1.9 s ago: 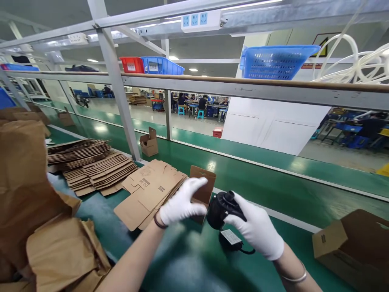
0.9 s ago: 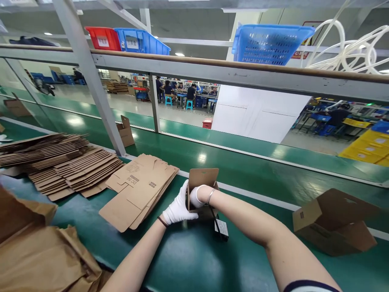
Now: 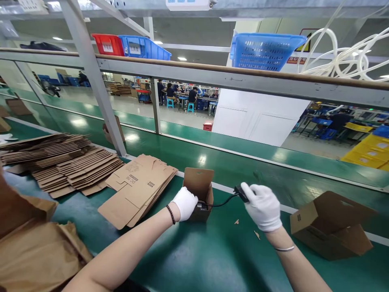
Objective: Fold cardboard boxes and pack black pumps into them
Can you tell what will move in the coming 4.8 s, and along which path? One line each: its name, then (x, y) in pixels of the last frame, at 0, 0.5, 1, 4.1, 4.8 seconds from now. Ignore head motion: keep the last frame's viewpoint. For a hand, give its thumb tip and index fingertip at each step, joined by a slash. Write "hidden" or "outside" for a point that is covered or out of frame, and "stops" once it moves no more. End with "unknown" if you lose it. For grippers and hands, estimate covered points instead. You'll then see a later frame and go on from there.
brown cardboard box: (198, 195) (199, 194) (200, 195) (189, 145) (189, 145)
black pump with cable: (202, 206) (200, 202) (198, 202) (222, 155) (222, 155)
brown cardboard box: (136, 188) (136, 188) (136, 188) (220, 190) (216, 190)
left hand: (189, 210)/(192, 206) (194, 209)/(197, 209) (190, 196)/(191, 198) unknown
right hand: (247, 194)/(240, 188) (203, 196)/(202, 192) (199, 198)/(199, 197) (234, 186)/(225, 180) (230, 190)/(226, 198)

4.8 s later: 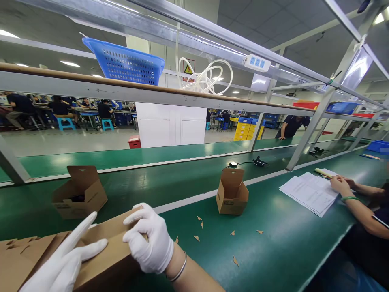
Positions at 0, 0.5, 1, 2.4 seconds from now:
brown cardboard box: (106, 250) (115, 252) (71, 243) (97, 256)
right hand: (128, 234)/(127, 249) (144, 218)/(137, 210) (140, 220)/(138, 207) (140, 250)/(138, 235)

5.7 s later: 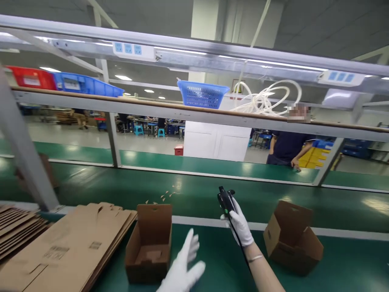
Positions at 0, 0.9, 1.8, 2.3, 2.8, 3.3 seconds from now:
brown cardboard box: (150, 246) (150, 246) (150, 246) (157, 244) (160, 238) (159, 234)
black pump with cable: (226, 201) (152, 290) (136, 247) (143, 254) (148, 254) (163, 253)
left hand: (203, 263)/(197, 233) outside/(173, 254) unknown
right hand: (227, 209)/(228, 197) (199, 275)/(190, 267) (166, 231)/(165, 208) (157, 249)/(155, 237) (148, 260)/(151, 254) outside

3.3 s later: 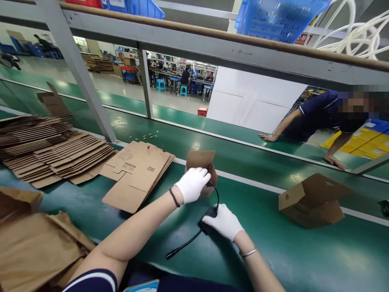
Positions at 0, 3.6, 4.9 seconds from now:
brown cardboard box: (201, 170) (205, 177) (231, 138)
brown cardboard box: (136, 174) (141, 174) (216, 185)
left hand: (200, 187)/(207, 179) (157, 150)/(143, 140) (206, 169)/(198, 162)
right hand: (207, 214)/(214, 214) (213, 182)/(209, 177) (237, 167)/(224, 165)

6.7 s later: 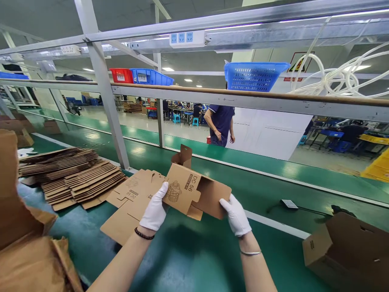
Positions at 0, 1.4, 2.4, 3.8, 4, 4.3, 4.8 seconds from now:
brown cardboard box: (191, 192) (183, 201) (183, 201) (183, 201) (183, 201) (184, 209) (199, 211)
black pump with cable: (342, 212) (342, 212) (266, 204) (185, 219) (178, 193) (178, 198) hidden
left hand: (165, 181)/(166, 174) (224, 223)/(227, 225) unknown
right hand: (224, 197)/(222, 189) (248, 215)/(243, 213) (268, 195)/(268, 200) (196, 228)/(198, 199) (193, 195)/(189, 180) (190, 198)/(186, 188) unknown

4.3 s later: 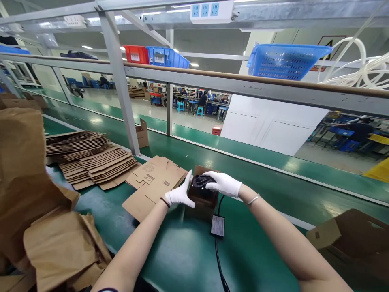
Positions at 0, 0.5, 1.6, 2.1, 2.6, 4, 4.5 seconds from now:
brown cardboard box: (202, 195) (216, 198) (220, 198) (220, 196) (222, 196) (281, 164) (281, 164)
black pump with cable: (202, 185) hidden (225, 206) (220, 204) (223, 204) (284, 166) (284, 166)
brown cardboard box: (152, 186) (152, 186) (152, 186) (152, 186) (152, 186) (245, 197) (249, 197)
left hand: (198, 207)/(192, 170) (210, 212)/(202, 176) (213, 217)/(214, 211) (210, 200)/(208, 200) unknown

